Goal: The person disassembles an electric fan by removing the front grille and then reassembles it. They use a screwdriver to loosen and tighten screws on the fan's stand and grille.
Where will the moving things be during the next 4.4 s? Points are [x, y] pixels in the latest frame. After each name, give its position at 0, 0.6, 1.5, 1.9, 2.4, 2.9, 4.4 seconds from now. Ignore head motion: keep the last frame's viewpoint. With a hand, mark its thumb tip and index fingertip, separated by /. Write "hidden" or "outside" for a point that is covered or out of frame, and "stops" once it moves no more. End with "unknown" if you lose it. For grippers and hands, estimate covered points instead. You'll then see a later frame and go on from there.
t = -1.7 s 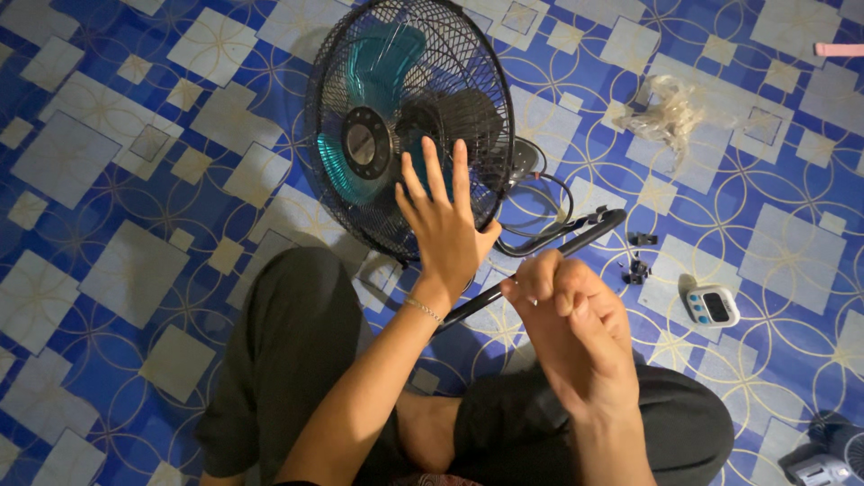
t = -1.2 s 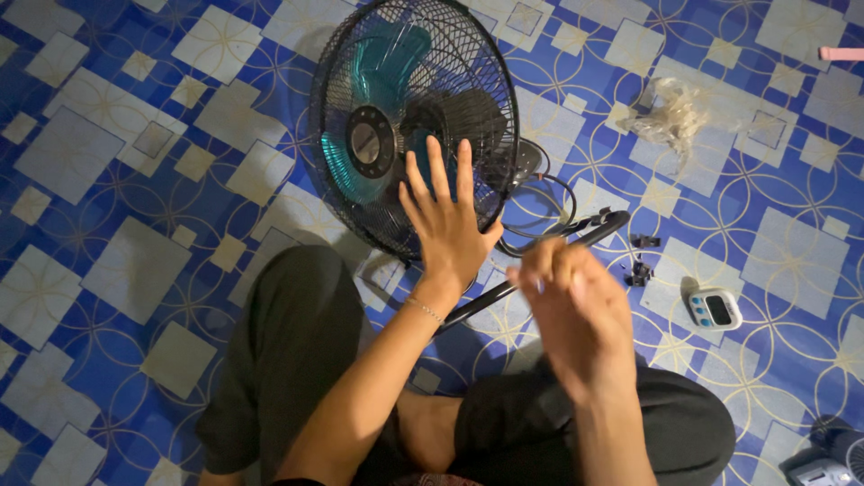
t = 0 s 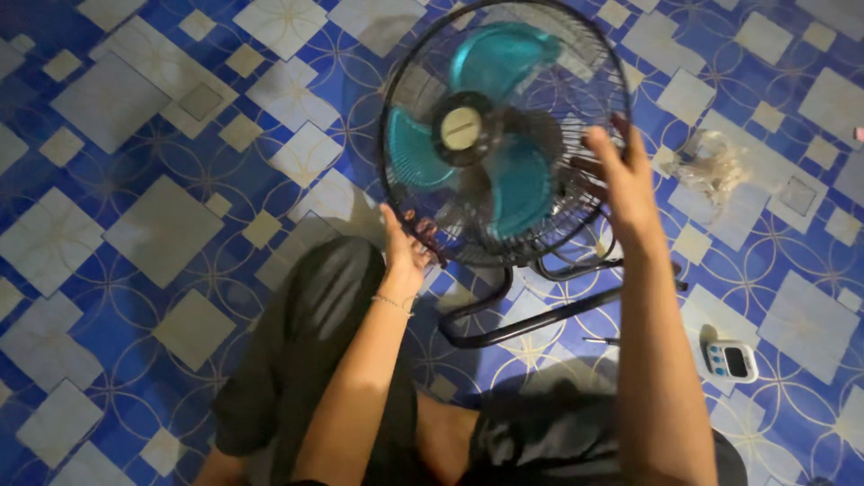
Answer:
black electric fan with teal blades: [502, 138] [574, 136] [596, 196] [610, 203] [669, 214] [670, 218] [683, 219]
left hand: [381, 204]/[413, 211] [469, 155]/[456, 151] [587, 182]/[582, 130] [635, 209]/[637, 159] [698, 233]/[707, 177] [708, 242]/[721, 186] [739, 267]/[770, 203]
right hand: [598, 138]/[611, 121] [717, 196]/[662, 177] [641, 284]/[592, 262] [639, 294]/[624, 280] [720, 295]/[744, 268] [681, 308]/[751, 251] [690, 317]/[758, 266]

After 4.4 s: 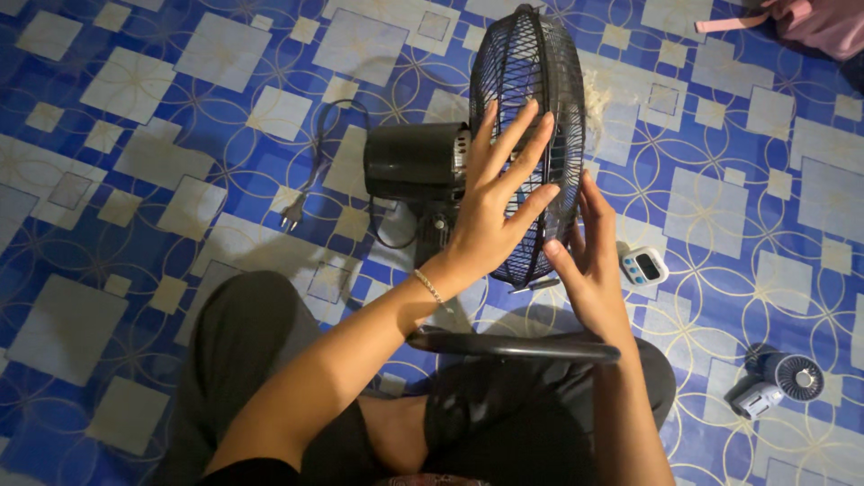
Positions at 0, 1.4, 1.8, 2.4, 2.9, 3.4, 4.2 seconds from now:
black electric fan with teal blades: [505, 159] [496, 157] [466, 157] [452, 162] [461, 178] [449, 152] [439, 141]
left hand: [555, 188]/[549, 123] [531, 175]/[523, 110] [464, 155]/[436, 92] [377, 104]/[357, 82] [430, 104]/[395, 66] [440, 98]/[401, 53] [460, 195]/[423, 122]
right hand: [544, 246]/[587, 181] [525, 236]/[566, 174] [581, 250]/[559, 209] [594, 253]/[564, 241] [508, 64]/[508, 40] [438, 16]/[434, 11] [459, 70]/[444, 1]

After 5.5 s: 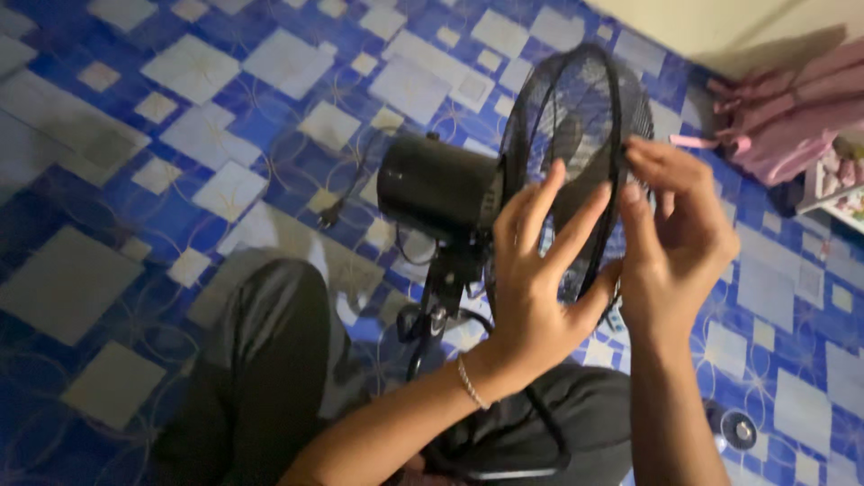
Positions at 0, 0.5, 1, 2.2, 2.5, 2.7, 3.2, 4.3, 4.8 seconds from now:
black electric fan with teal blades: [547, 203] [549, 191] [555, 203] [554, 218] [560, 221] [552, 223] [587, 156] [512, 179] [520, 203]
left hand: [612, 269]/[599, 197] [595, 245]/[589, 183] [607, 251]/[607, 182] [592, 256]/[594, 193] [573, 285]/[578, 219] [565, 280]/[567, 210] [505, 195]/[482, 115] [385, 240]/[370, 186] [430, 297]/[395, 242]
right hand: [627, 182]/[632, 171] [625, 161]/[625, 148] [644, 149]/[649, 84] [675, 185]/[668, 149] [593, 245]/[558, 224] [585, 246]/[547, 228] [682, 204]/[653, 170] [632, 233]/[608, 206] [610, 219]/[590, 197]

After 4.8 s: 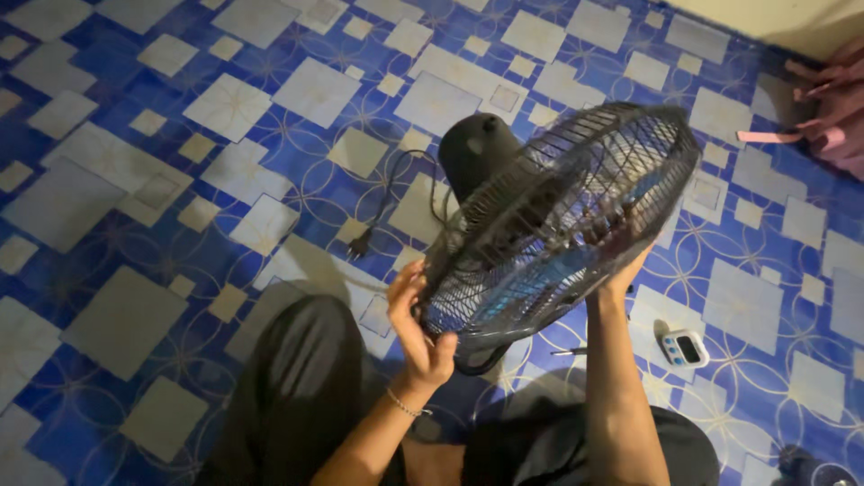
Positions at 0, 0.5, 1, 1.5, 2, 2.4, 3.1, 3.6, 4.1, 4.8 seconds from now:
black electric fan with teal blades: [551, 223] [593, 241] [559, 264] [553, 273] [555, 277] [567, 257] [537, 228] [547, 209] [576, 238] [577, 254]
left hand: [451, 338]/[415, 283] [482, 318]/[469, 267] [483, 321]/[478, 269] [488, 326]/[490, 271] [495, 338]/[497, 277] [481, 378]/[442, 269] [458, 326]/[436, 273] [476, 325]/[454, 288] [508, 345]/[462, 285] [453, 315]/[451, 287]
right hand: [653, 231]/[631, 208] [678, 250]/[685, 233] [539, 290]/[533, 245] [543, 308]/[542, 240] [534, 318]/[545, 254] [754, 280]/[781, 248] [634, 310]/[606, 278] [619, 308]/[612, 277] [573, 335]/[574, 316] [576, 397]/[575, 390]

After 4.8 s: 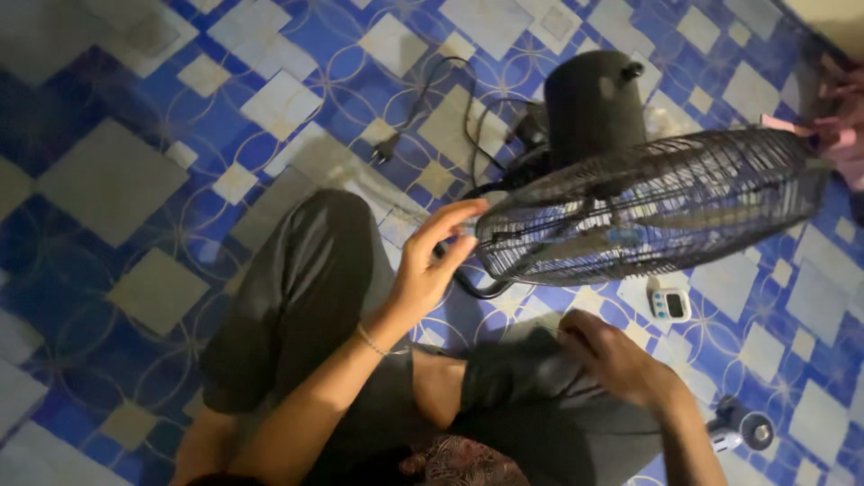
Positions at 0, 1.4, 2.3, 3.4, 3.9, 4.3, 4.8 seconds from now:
black electric fan with teal blades: [635, 200] [608, 229] [623, 214] [625, 217] [625, 224] [625, 231] [620, 218]
small black-handled screwdriver: hidden hidden hidden [401, 220] [334, 236] [336, 261] [361, 253]
left hand: [473, 241]/[477, 210] [491, 225]/[491, 198] [443, 185]/[441, 245] [395, 198]/[423, 249] [354, 203]/[397, 257] [401, 222]/[426, 270] [347, 227]/[392, 281]
right hand: [570, 340]/[569, 332] [647, 203]/[692, 152] [779, 218]/[751, 193] [762, 213]/[752, 186] [745, 226]/[737, 197] [742, 230]/[735, 199] [748, 235]/[743, 200]

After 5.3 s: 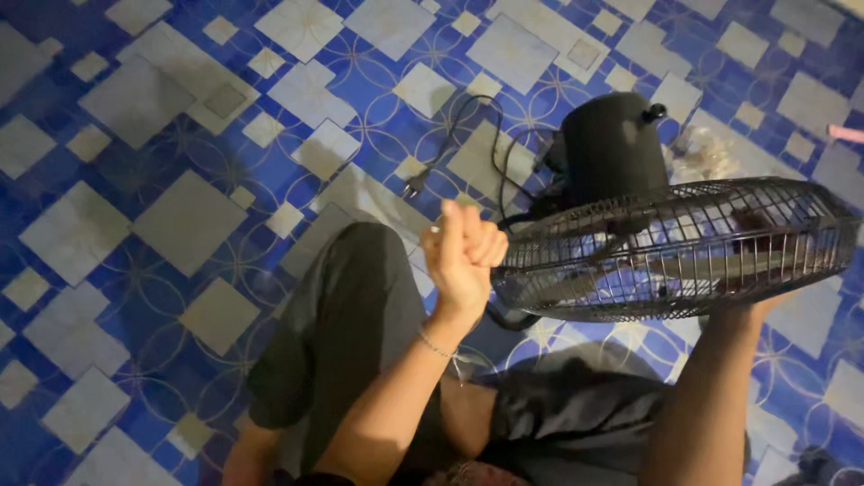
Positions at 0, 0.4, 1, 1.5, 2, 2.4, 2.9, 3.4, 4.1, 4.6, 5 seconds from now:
black electric fan with teal blades: [655, 240] [658, 247] [657, 242] [649, 244] [669, 235] [669, 235] [695, 241] [721, 249] [741, 255] [710, 247] [657, 241]
small black-handled screwdriver: [436, 231] [446, 249] [427, 252] [406, 240] [502, 319] [529, 318] [684, 324] [657, 234] [656, 220] [647, 226] [694, 248]
left hand: [438, 202]/[456, 254] [444, 208]/[462, 264] [428, 224]/[450, 274] [419, 212]/[431, 266] [473, 281]/[526, 267] [494, 271]/[501, 238] [516, 286]/[534, 257] [553, 307]/[530, 291] [560, 281]/[529, 299] [556, 282]/[523, 298] [554, 320]/[546, 284]
right hand: [806, 248]/[789, 218] [792, 244]/[773, 216] [784, 246]/[759, 221] [818, 258]/[789, 229] [511, 345]/[526, 323] [535, 337]/[538, 329] [700, 344]/[692, 335] [673, 257]/[681, 260] [671, 242]/[682, 244] [667, 247]/[676, 244] [708, 264]/[707, 269]

